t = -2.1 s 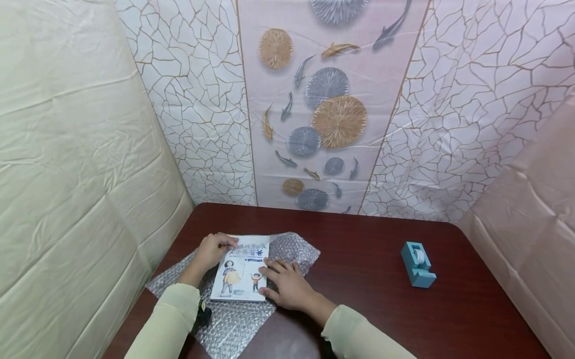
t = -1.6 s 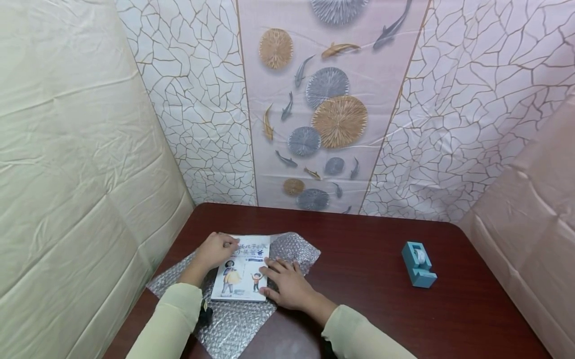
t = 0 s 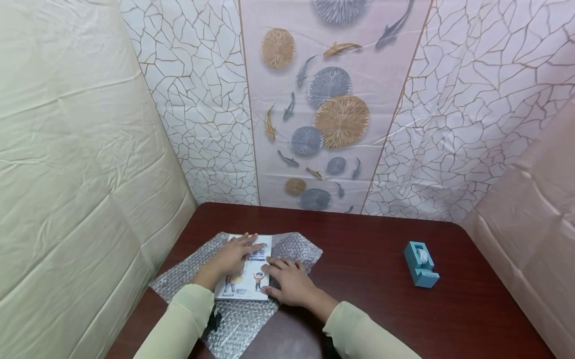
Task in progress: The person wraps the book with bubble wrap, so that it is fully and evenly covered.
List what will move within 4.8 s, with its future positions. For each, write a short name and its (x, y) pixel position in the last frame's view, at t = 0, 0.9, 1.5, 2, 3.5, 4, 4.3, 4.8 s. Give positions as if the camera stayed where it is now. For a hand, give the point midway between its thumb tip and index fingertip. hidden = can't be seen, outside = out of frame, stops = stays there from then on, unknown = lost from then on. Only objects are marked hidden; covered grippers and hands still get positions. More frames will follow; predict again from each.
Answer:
clear bubble wrap sheet: (239, 303) (239, 304) (239, 304) (239, 304) (212, 283) (211, 282) (212, 280) (213, 277)
left hand: (261, 248) (261, 251) (260, 253) (257, 269) (247, 336) (242, 332) unknown

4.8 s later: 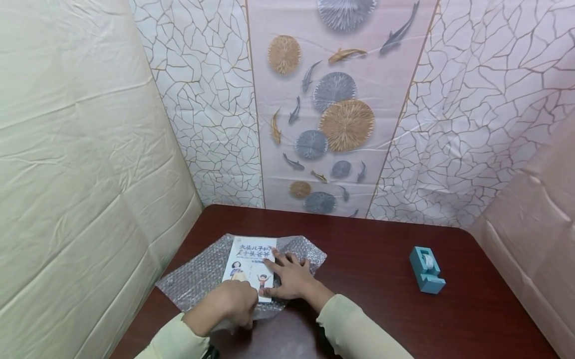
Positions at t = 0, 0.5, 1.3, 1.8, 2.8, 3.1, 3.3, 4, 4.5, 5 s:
clear bubble wrap sheet: (217, 277) (221, 259) (246, 286) stops
left hand: (252, 320) (257, 287) (259, 265) (261, 262) (264, 261) (263, 261) (263, 261) (265, 261) (265, 259) (266, 254)

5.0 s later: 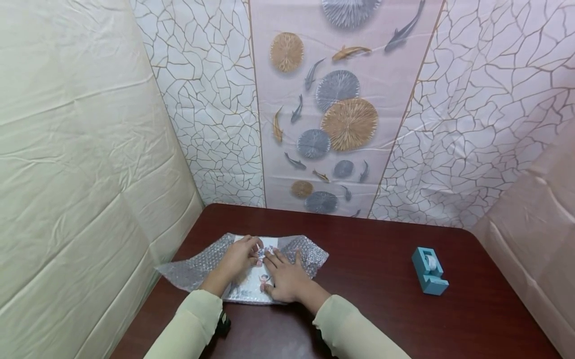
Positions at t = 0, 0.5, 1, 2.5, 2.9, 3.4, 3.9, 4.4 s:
left hand: (268, 254) (265, 256) (262, 254) (230, 264) (222, 262) (221, 263) (232, 260) (242, 264)

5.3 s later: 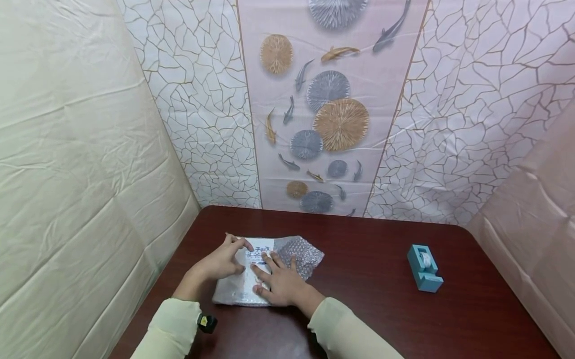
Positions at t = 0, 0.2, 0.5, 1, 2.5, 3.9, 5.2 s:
clear bubble wrap sheet: (246, 278) (246, 278) (247, 280) (246, 282) (255, 278) (259, 278) (269, 274)
left hand: (253, 260) (255, 262) (257, 265) (264, 252) (262, 283) (271, 263) (274, 265)

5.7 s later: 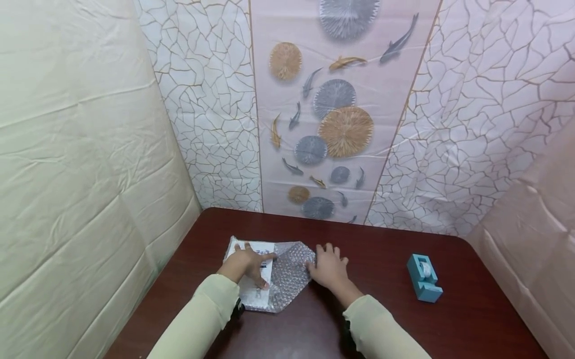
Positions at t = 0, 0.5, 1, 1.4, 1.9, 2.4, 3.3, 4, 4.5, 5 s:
clear bubble wrap sheet: (277, 276) (277, 275) (273, 275) (270, 274) (266, 273) (264, 272) (261, 273) (259, 274) (252, 276) (250, 276)
left hand: (277, 268) (277, 268) (278, 268) (276, 264) (268, 264) (267, 265) (266, 264) (265, 265) (264, 250) (267, 249)
right hand: (315, 254) (315, 252) (302, 242) (293, 241) (284, 242) (280, 243) (276, 246) (271, 244) (268, 249) (264, 250)

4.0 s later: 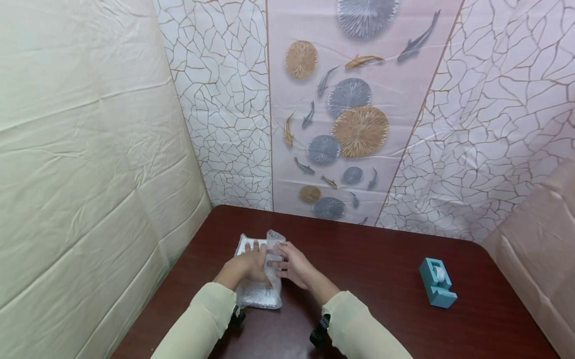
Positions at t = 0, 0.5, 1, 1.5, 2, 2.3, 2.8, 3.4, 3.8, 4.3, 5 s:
left hand: (275, 264) (275, 249) (277, 248) (268, 238) (265, 242) (263, 242) (257, 239) (257, 238) (258, 238) (259, 242) (280, 251)
right hand: (281, 243) (278, 248) (274, 249) (273, 264) (270, 268) stops

